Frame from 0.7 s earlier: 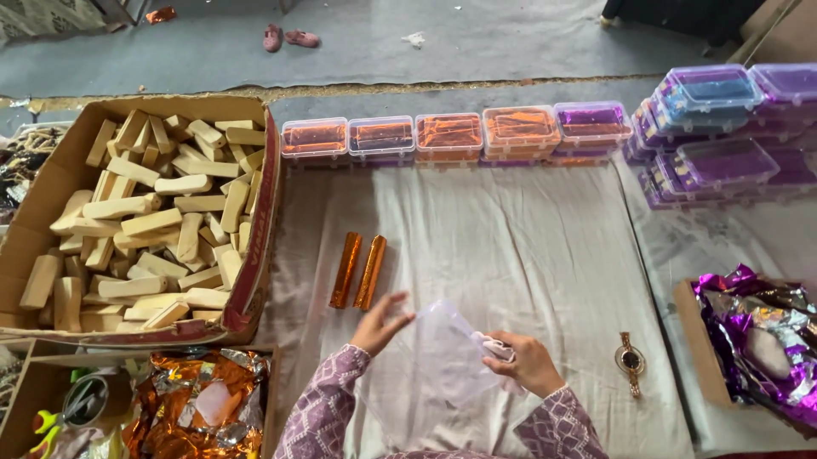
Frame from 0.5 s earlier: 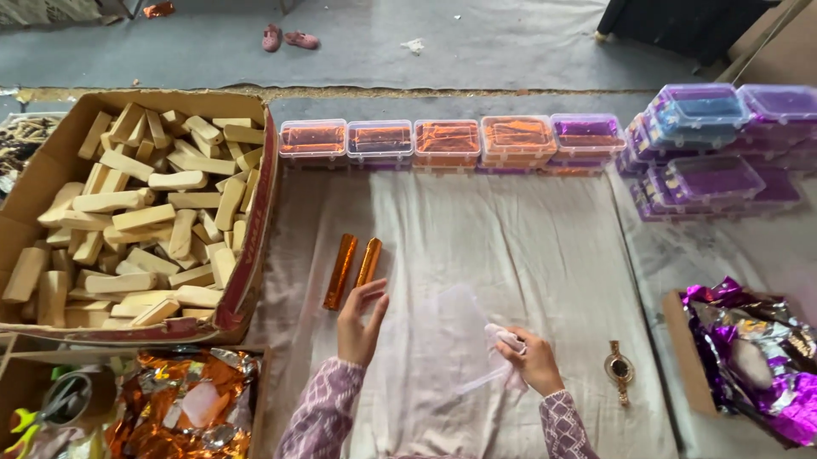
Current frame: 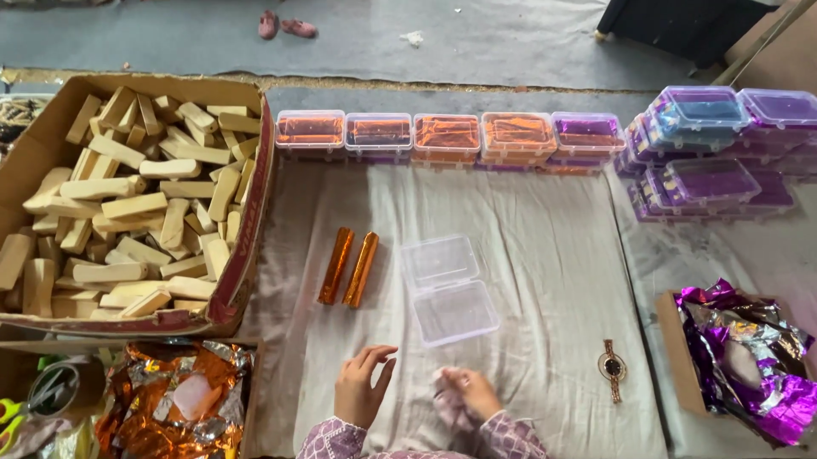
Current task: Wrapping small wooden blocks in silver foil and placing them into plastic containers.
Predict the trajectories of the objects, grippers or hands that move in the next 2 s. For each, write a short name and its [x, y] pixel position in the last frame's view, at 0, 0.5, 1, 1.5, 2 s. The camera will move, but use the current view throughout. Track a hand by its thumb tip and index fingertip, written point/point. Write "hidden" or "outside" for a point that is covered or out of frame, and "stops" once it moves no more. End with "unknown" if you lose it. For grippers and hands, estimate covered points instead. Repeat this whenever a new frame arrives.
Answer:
clear plastic hinged container: [448, 291] [435, 295] [463, 286] [464, 276] [461, 282]
small pale pink cloth: [449, 399] [414, 433] [441, 367] [467, 304] [430, 312]
left hand: [393, 363]/[393, 350] [427, 352]/[408, 314] [442, 338]/[425, 301] [439, 328]/[422, 300] [431, 329]/[423, 302]
right hand: [451, 372]/[446, 372] [416, 436]/[418, 426] [430, 414]/[427, 405] [468, 313]/[470, 307] [438, 314]/[433, 311]

